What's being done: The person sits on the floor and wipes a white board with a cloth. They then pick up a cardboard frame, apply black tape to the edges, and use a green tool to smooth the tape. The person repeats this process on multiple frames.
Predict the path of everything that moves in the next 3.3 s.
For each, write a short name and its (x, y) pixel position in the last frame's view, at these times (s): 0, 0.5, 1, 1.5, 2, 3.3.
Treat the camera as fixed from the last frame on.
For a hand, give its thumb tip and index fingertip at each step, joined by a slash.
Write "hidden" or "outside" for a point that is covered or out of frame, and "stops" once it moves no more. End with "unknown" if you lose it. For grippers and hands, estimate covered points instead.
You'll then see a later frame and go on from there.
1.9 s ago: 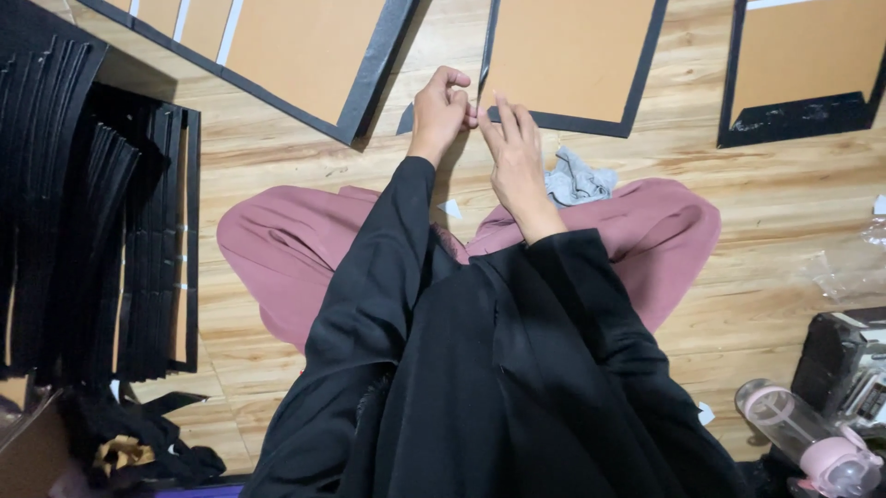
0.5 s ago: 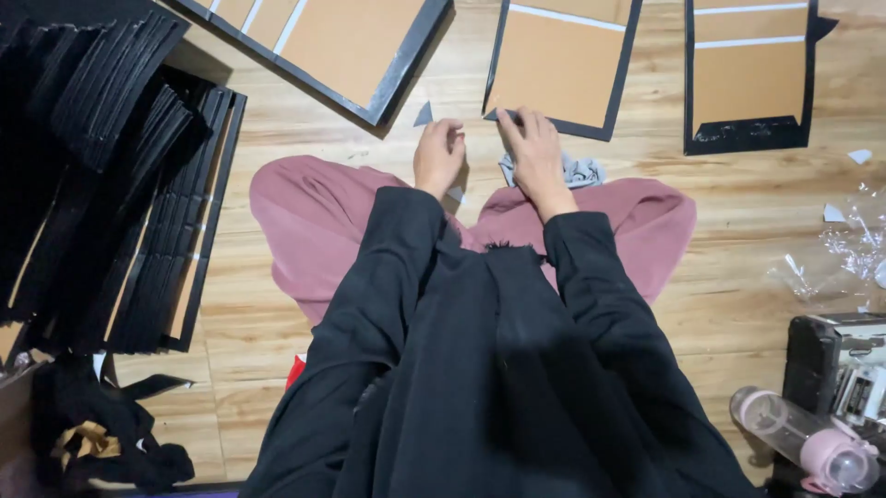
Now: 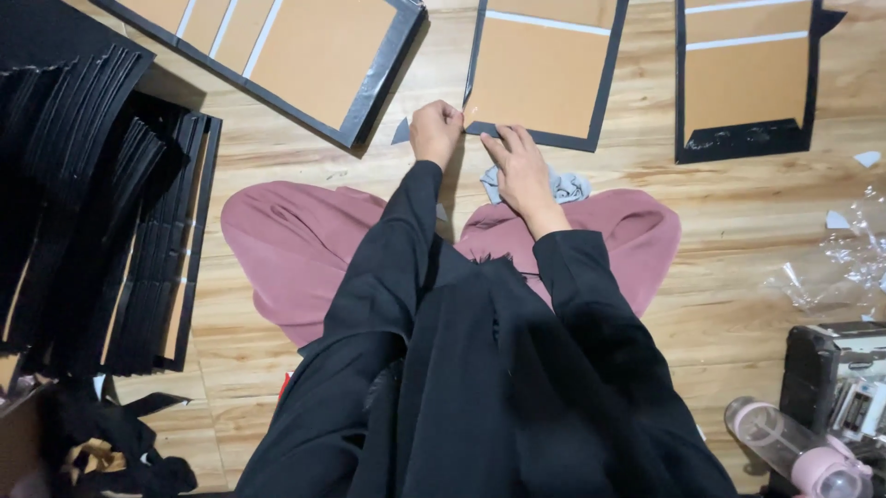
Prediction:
black-edged cardboard frame: (544, 69) (536, 47) (517, 67) (513, 78) (492, 105) (492, 105)
left hand: (457, 115)/(455, 119) (454, 116)/(452, 122) (442, 128)/(444, 130) (451, 138)/(449, 137) (449, 160)/(449, 163) (450, 175)/(450, 177)
right hand: (504, 163)/(483, 137) (501, 152)/(486, 127) (494, 164)/(483, 135) (491, 165)/(482, 136) (506, 154)/(515, 115) (508, 158)/(524, 118)

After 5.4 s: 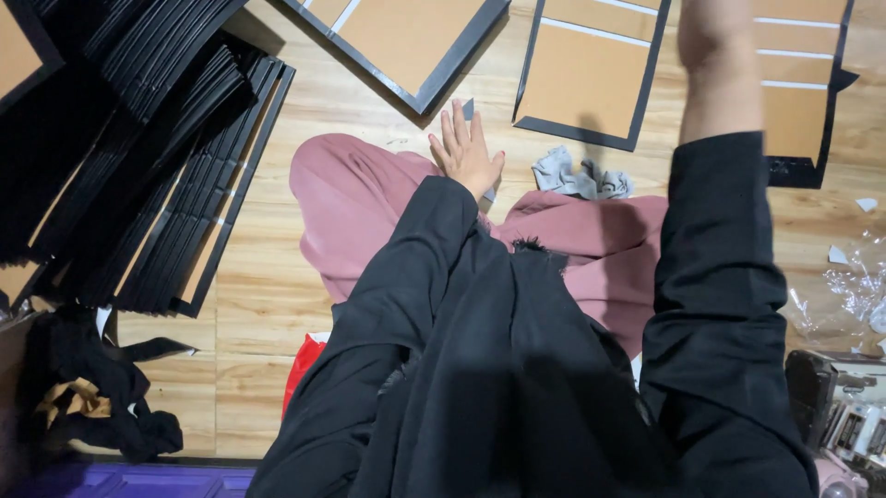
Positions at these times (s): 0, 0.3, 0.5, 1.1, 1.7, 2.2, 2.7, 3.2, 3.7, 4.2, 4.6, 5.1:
left hand: (501, 154)/(475, 114) (452, 104)/(424, 66) (386, 57)/(364, 33) (412, 39)/(398, 26) (457, 59)/(462, 44) (511, 109)/(505, 115) (510, 103)/(515, 106) (501, 77)/(504, 82) (495, 73)/(500, 79) (491, 73)/(496, 79) (489, 73)/(495, 77) (502, 86)/(505, 81)

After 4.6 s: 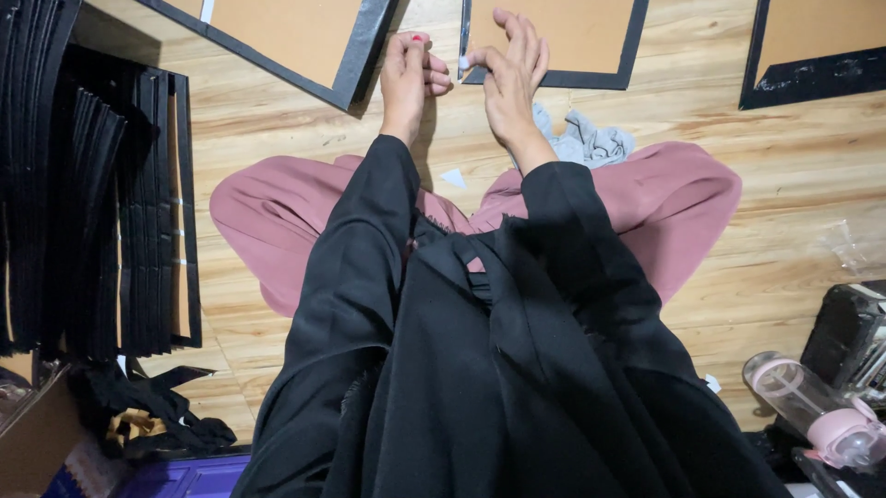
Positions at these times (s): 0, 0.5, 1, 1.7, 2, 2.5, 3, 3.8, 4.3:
black-edged cardboard frame with wide flap: (820, 44) (820, 44) (820, 44) (820, 44) (820, 44) (820, 44) (820, 44) (717, 7) outside
black-edged cardboard frame: (556, 39) (556, 39) (556, 39) (561, 38) (573, 37) (590, 40) outside stops
left hand: (415, 42)/(426, 43) (435, 57)/(438, 49) (431, 56)/(434, 49) (459, 84)/(467, 44) (466, 103)/(477, 52) (478, 89)/(475, 48) (751, 28)/(738, 19) unknown
right hand: (490, 87)/(466, 70) (495, 81)/(476, 51) (491, 97)/(467, 71) (562, 86)/(583, 43) (562, 95)/(582, 46) (633, 62)/(661, 24) (876, 49)/outside outside (884, 7)/outside

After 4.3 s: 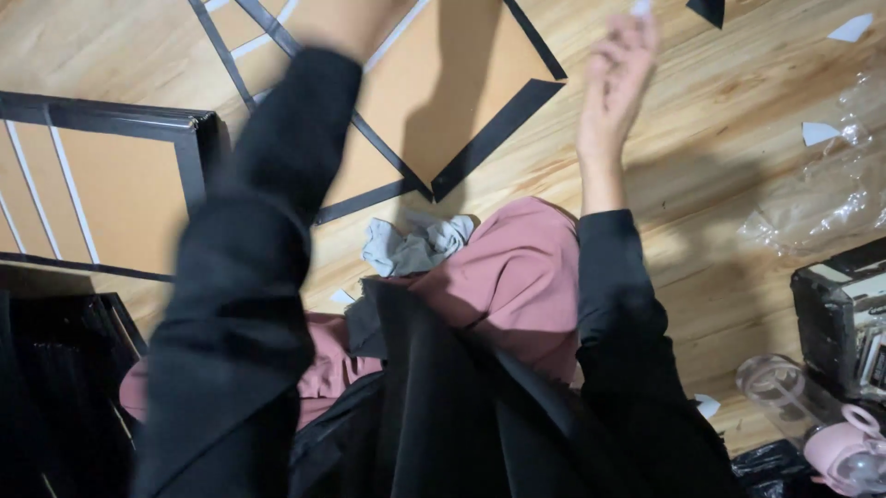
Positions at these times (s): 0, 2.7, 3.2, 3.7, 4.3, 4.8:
black-edged cardboard frame with wide flap: (429, 76) (435, 94) (433, 94) (431, 95) (410, 89) (406, 92)
left hand: (454, 17)/(444, 16) (483, 67)/(464, 8) unknown
right hand: (601, 55)/(646, 16) (529, 81)/(515, 47) (528, 107)/(543, 85) (549, 113)/(534, 92) (532, 107)/(527, 57) (558, 151)/(573, 107)

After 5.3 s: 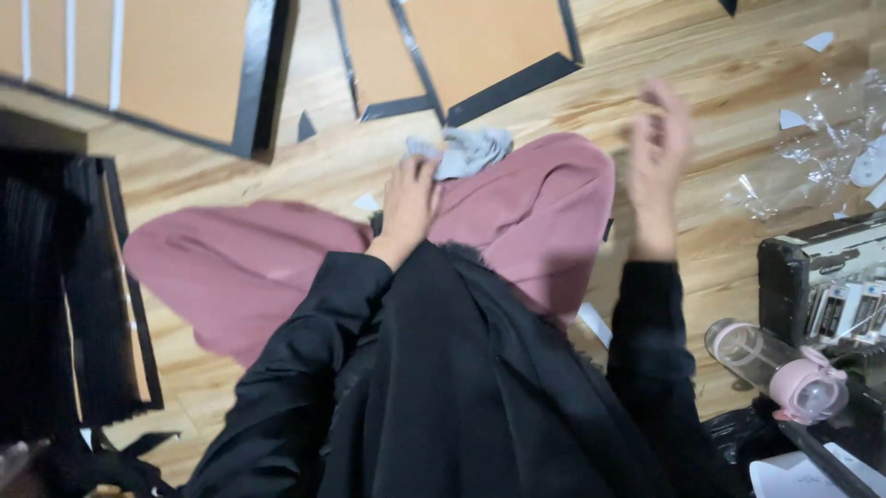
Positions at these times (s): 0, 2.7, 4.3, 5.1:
grey cloth: (464, 149) (478, 105) (666, 30) outside
black-edged cardboard frame with wide flap: (487, 48) (487, 48) hidden outside
black-edged cardboard frame: (379, 55) (423, 82) outside outside
left hand: (443, 187)/(440, 163) (365, 59)/(384, 57) unknown
right hand: (633, 121)/(643, 88) (531, 81)/(525, 65) (628, 3)/outside outside

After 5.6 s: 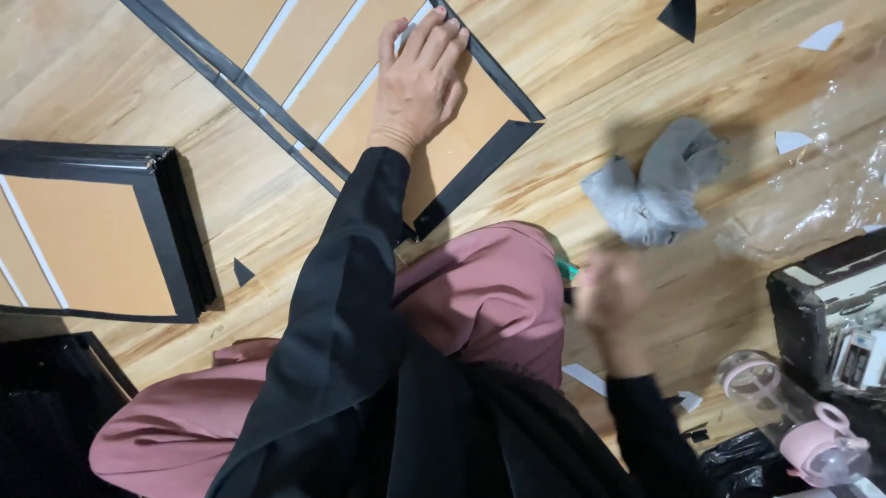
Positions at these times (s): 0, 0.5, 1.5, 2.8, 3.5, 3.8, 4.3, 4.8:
green smoothing tool: (566, 268) (591, 196) (496, 100) (496, 62) (513, 97) (503, 117) (493, 117) (483, 58)
black-edged cardboard frame with wide flap: (367, 83) (348, 85) (338, 83) (342, 84) (343, 83) (338, 85) (332, 73) (328, 80)
left hand: (455, 70)/(463, 31) (453, 68)/(449, 0) (444, 66)/(436, 14) (436, 71)/(438, 6) (441, 59)/(451, 11) (446, 53)/(450, 20) (437, 52)/(445, 24) (432, 46)/(435, 36)
right hand: (596, 257)/(592, 251) (595, 205)/(592, 182) (516, 105)/(503, 83) (502, 87)/(502, 59) (516, 119)/(521, 83) (521, 131)/(514, 123) (505, 124)/(507, 120) (495, 87)/(481, 60)

